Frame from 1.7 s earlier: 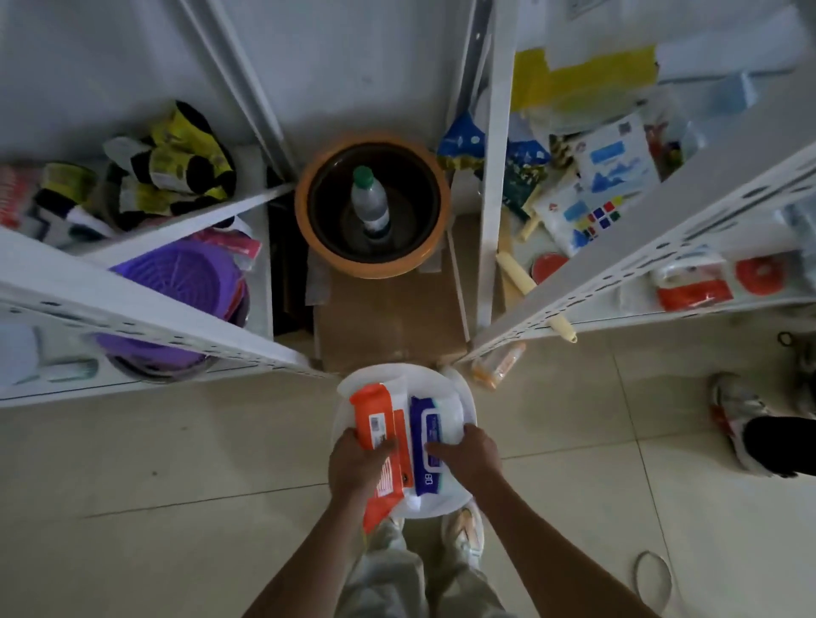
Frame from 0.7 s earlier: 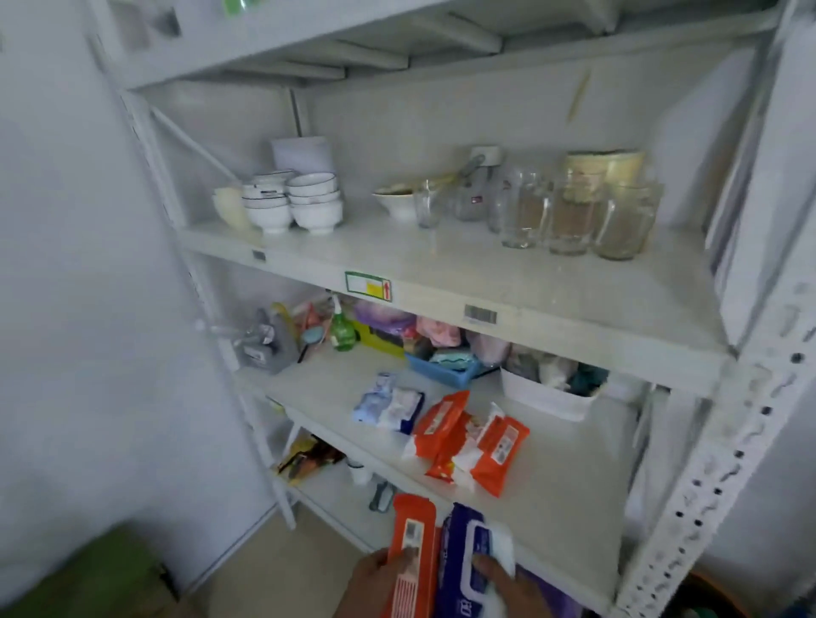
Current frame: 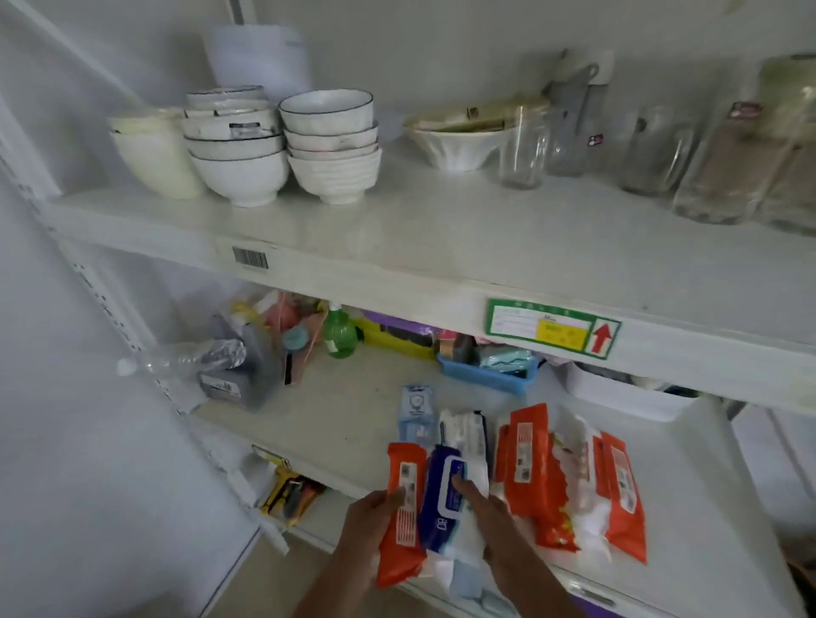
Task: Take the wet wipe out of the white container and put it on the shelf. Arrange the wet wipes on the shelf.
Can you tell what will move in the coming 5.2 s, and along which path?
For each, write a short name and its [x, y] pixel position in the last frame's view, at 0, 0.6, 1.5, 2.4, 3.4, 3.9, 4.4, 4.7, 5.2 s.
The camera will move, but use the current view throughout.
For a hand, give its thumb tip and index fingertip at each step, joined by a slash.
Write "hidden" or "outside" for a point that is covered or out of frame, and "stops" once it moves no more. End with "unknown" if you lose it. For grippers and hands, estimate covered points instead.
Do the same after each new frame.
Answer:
orange and white wet wipe pack: [404, 512] [369, 415] stops
navy and white wipe pack with flip lid: [453, 503] [403, 407] [410, 414] stops
orange and white wet wipe pack: [615, 493] [615, 493] [612, 487] [678, 524] [683, 520] [691, 592] stops
orange and white patterned wipe pack: [565, 494] [565, 494] [565, 467] [560, 477] [605, 449] [661, 509] [659, 508] [643, 502] [643, 502]
orange and white wet wipe pack: [523, 461] [523, 461] [523, 461] [523, 461] [523, 461] [523, 461] [523, 461] [506, 451] [506, 459]
left hand: [405, 496]/[404, 508] [364, 408]/[358, 410] [594, 489]/[599, 484] [593, 492]/[580, 471] [660, 475]/[601, 428] [666, 491]/[654, 475] [646, 497]/[631, 471] [545, 484]/[509, 442] [534, 514]/[506, 450]
right hand: [447, 485]/[446, 493] [411, 424]/[411, 429] [597, 472]/[644, 483] [687, 504]/[715, 514] [673, 472]/[661, 477] [681, 507]/[703, 511] [677, 509]/[709, 510] [681, 511]/[712, 509] [683, 513]/[712, 510]

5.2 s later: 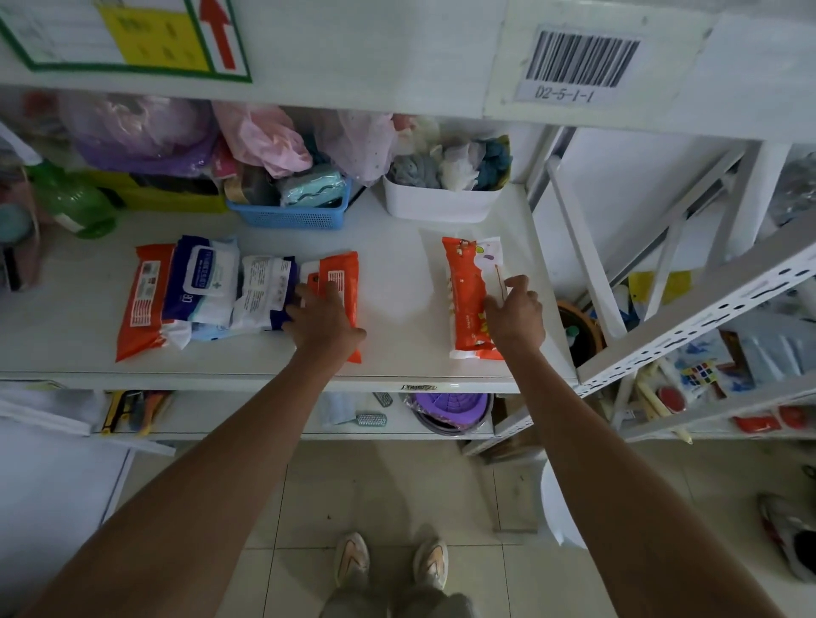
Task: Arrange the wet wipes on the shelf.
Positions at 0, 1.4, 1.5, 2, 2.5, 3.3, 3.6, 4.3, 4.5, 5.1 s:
orange and white wet wipe pack: [148, 301] [148, 301] [148, 301] [148, 301] [148, 301] [148, 301] [148, 301] [156, 284] [165, 299] [324, 273]
navy and white wipe pack with flip lid: [203, 280] [203, 280] [203, 280] [203, 280] [214, 278] [360, 282] stops
orange and white wet wipe pack: [331, 296] [493, 293] [487, 300] stops
white wipe pack with navy edge: [265, 293] [265, 293] [265, 293] [268, 284] [283, 295] [377, 318] hidden hidden hidden hidden
left hand: [363, 337]/[326, 286] [435, 319]/[427, 327] [372, 336]/[366, 330] [244, 308]/[240, 294] [228, 284]/[208, 281] [378, 288]/[346, 291] [367, 287]/[345, 275] [169, 272]/[119, 269] [171, 310]/[119, 313] [315, 291]/[310, 265]
right hand: [486, 293]/[509, 284] [500, 273]/[514, 278] [508, 269]/[529, 271] [272, 288]/[299, 292] [285, 306]/[289, 309] [379, 271]/[392, 268] [358, 266]/[379, 260] [358, 250]/[389, 245] [352, 247]/[363, 241] [330, 264]/[327, 261]

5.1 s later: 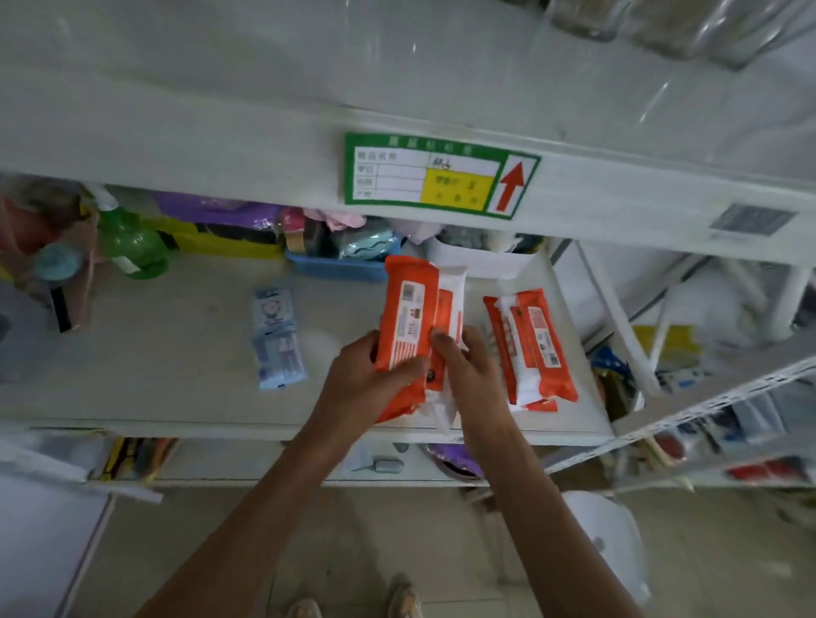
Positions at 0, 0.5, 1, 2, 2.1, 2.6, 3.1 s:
orange and white wet wipe pack: [420, 335] [541, 330] stops
small light blue wipe pack with cartoon: [273, 308] [273, 308] [273, 308] [282, 332] [281, 339] [235, 330] [298, 348]
small light blue wipe pack: [279, 358] [279, 358] [279, 358] [304, 363] [305, 347] [287, 351] [311, 363]
left hand: [429, 356]/[412, 329] [555, 344]/[535, 337] [519, 355]/[499, 350] [258, 365]/[281, 332] [263, 378]/[275, 340] [240, 339]/[233, 315] [303, 374]/[297, 341]
right hand: [438, 331]/[430, 326] [563, 312]/[562, 322] [577, 313]/[589, 314] [292, 352]/[328, 338] [298, 337]/[329, 320] [291, 325]/[319, 331] [304, 338]/[317, 347]

